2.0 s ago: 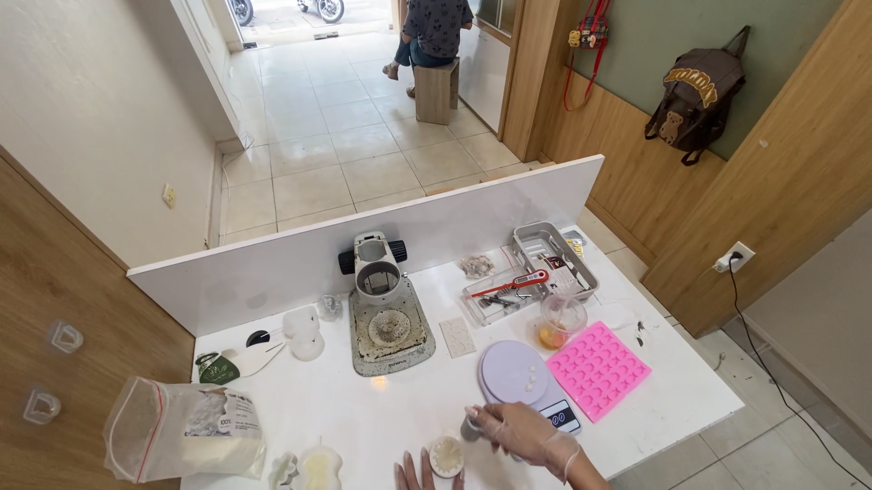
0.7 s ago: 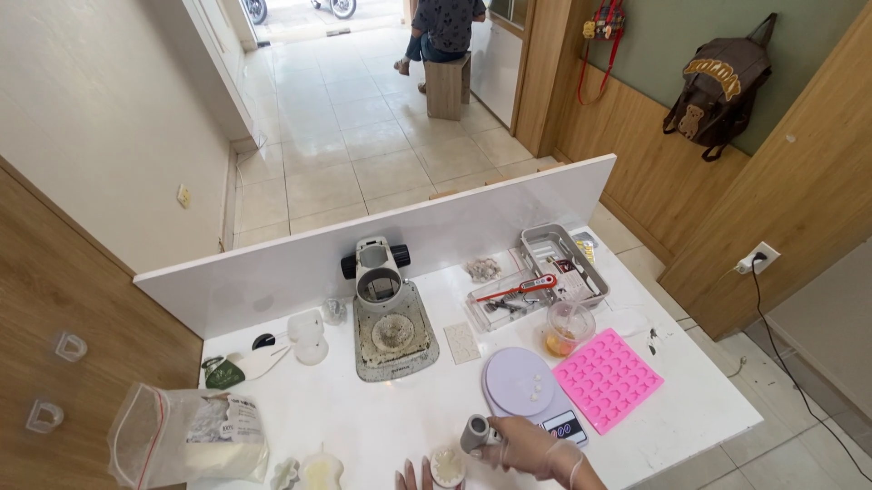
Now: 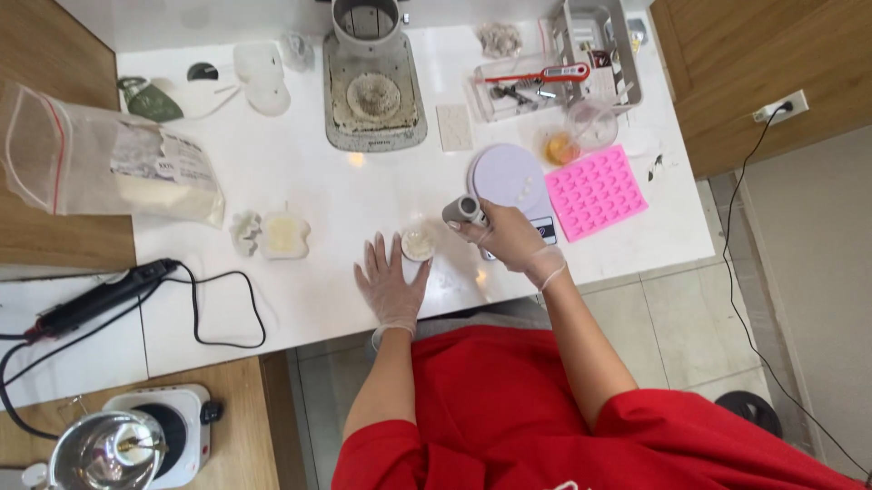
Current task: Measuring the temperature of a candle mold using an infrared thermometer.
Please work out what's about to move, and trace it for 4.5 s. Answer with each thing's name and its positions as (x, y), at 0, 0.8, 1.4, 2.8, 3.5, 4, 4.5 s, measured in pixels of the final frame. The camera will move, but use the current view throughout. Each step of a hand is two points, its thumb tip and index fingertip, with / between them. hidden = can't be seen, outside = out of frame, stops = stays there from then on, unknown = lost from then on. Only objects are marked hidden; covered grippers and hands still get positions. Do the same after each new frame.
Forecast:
gray handheld thermometer-like device with cylindrical head: (465, 212) (465, 215) (450, 231) (448, 247) (463, 243) (463, 233) (474, 240)
left hand: (431, 263)/(398, 238) (433, 262)/(401, 235) (435, 266)/(402, 238) (438, 267)/(407, 241) (440, 266)/(404, 239) (436, 270)/(401, 238) (417, 301)/(402, 254)
right hand: (455, 232)/(467, 222) (458, 236)/(469, 232) (442, 248)/(456, 237) (447, 268)/(458, 247) (460, 264)/(472, 246) (461, 255)/(466, 233) (460, 259)/(475, 248)

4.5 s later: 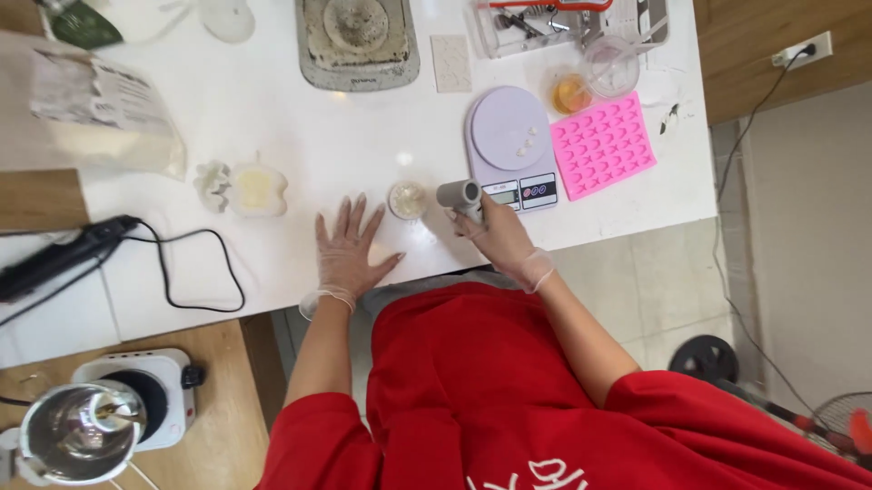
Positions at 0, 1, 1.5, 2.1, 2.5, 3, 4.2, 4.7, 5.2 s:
gray handheld thermometer-like device with cylindrical head: (462, 199) (429, 243) (427, 216) (418, 220) (419, 214) (419, 218) (438, 214) (426, 223) (421, 224)
left hand: (399, 259)/(384, 208) (418, 217)/(385, 169) (415, 222)/(385, 169) (410, 226)/(383, 167) (412, 223)/(383, 168) (413, 223)/(384, 168) (416, 213)/(382, 167) (415, 217)/(382, 168) (413, 221)/(383, 168)
right hand: (445, 220)/(462, 207) (424, 256)/(431, 232) (425, 232)/(429, 209) (417, 231)/(421, 211) (418, 230)/(422, 208) (417, 234)/(422, 209) (437, 230)/(441, 207) (428, 237)/(432, 215) (421, 238)/(423, 214)

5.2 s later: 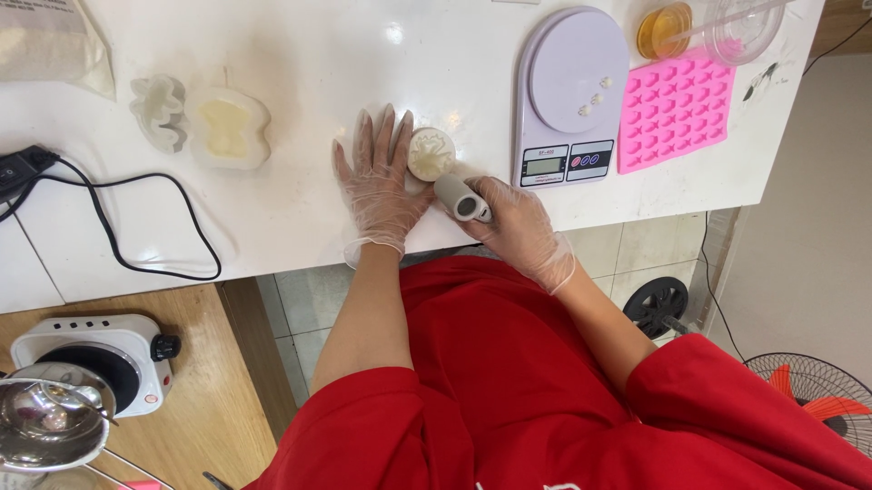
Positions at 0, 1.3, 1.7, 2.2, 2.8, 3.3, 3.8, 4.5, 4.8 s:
gray handheld thermometer-like device with cylindrical head: (463, 200) (465, 169) (449, 184) (447, 195) (468, 164) (436, 199) (467, 167) (473, 186) (459, 197)
left hand: (442, 186)/(411, 117) (447, 184)/(410, 118) (434, 197)/(410, 118) (437, 194)/(408, 119) (448, 184)/(407, 118) (423, 194)/(406, 118) (445, 184)/(409, 115) (447, 181)/(409, 115) (441, 186)/(407, 115)
right hand: (461, 217)/(466, 187) (459, 190)/(468, 161) (446, 203)/(456, 177) (446, 211)/(452, 182) (463, 187)/(473, 159) (441, 215)/(443, 183) (464, 188)/(474, 161) (475, 207)/(483, 177) (461, 215)/(466, 181)

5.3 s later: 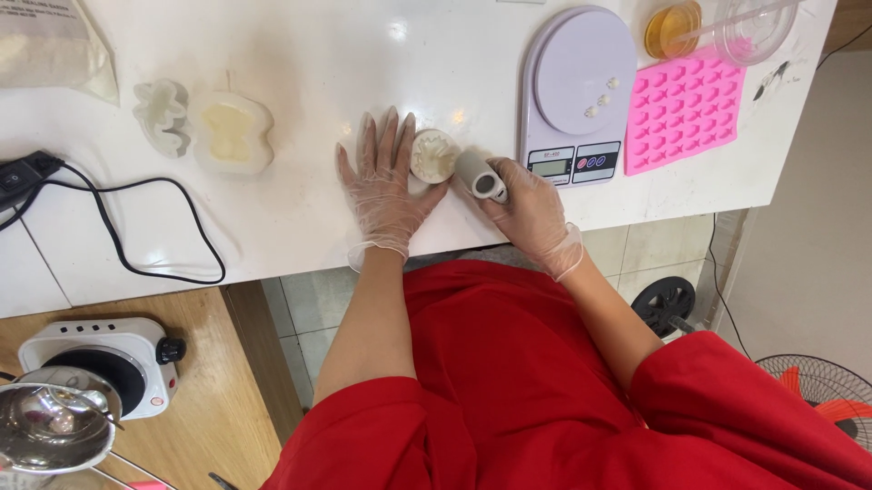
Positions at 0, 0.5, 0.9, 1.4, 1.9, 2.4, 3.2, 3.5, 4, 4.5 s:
gray handheld thermometer-like device with cylindrical head: (480, 177) (450, 193) (461, 177) (458, 165) (438, 195) (452, 188) (521, 160) (487, 153) (476, 110) (431, 127)
left hand: (451, 182)/(413, 117) (435, 190)/(409, 116) (443, 191)/(412, 119) (447, 189)/(410, 119) (427, 203)/(408, 121) (434, 197)/(407, 122) (451, 182)/(399, 120) (449, 186)/(396, 135) (438, 178)/(379, 139) (439, 183)/(378, 136)
right hand: (478, 199)/(488, 169) (450, 210)/(456, 178) (457, 199)/(466, 170) (454, 187)/(463, 158) (436, 215)/(444, 185) (450, 207)/(459, 182) (495, 187)/(505, 179) (494, 192)/(498, 150) (489, 109)/(475, 134) (446, 135)/(442, 140)

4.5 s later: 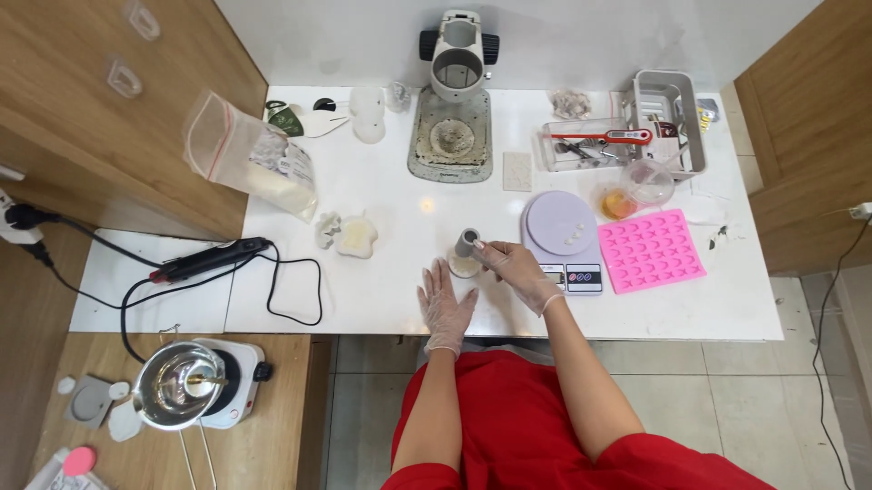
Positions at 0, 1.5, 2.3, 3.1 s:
gray handheld thermometer-like device with cylindrical head: (470, 245) (484, 249) (492, 243) (491, 245)
right hand: (476, 246)/(478, 257) (486, 255)/(493, 266) (499, 243)/(499, 256) (499, 247)/(502, 259)

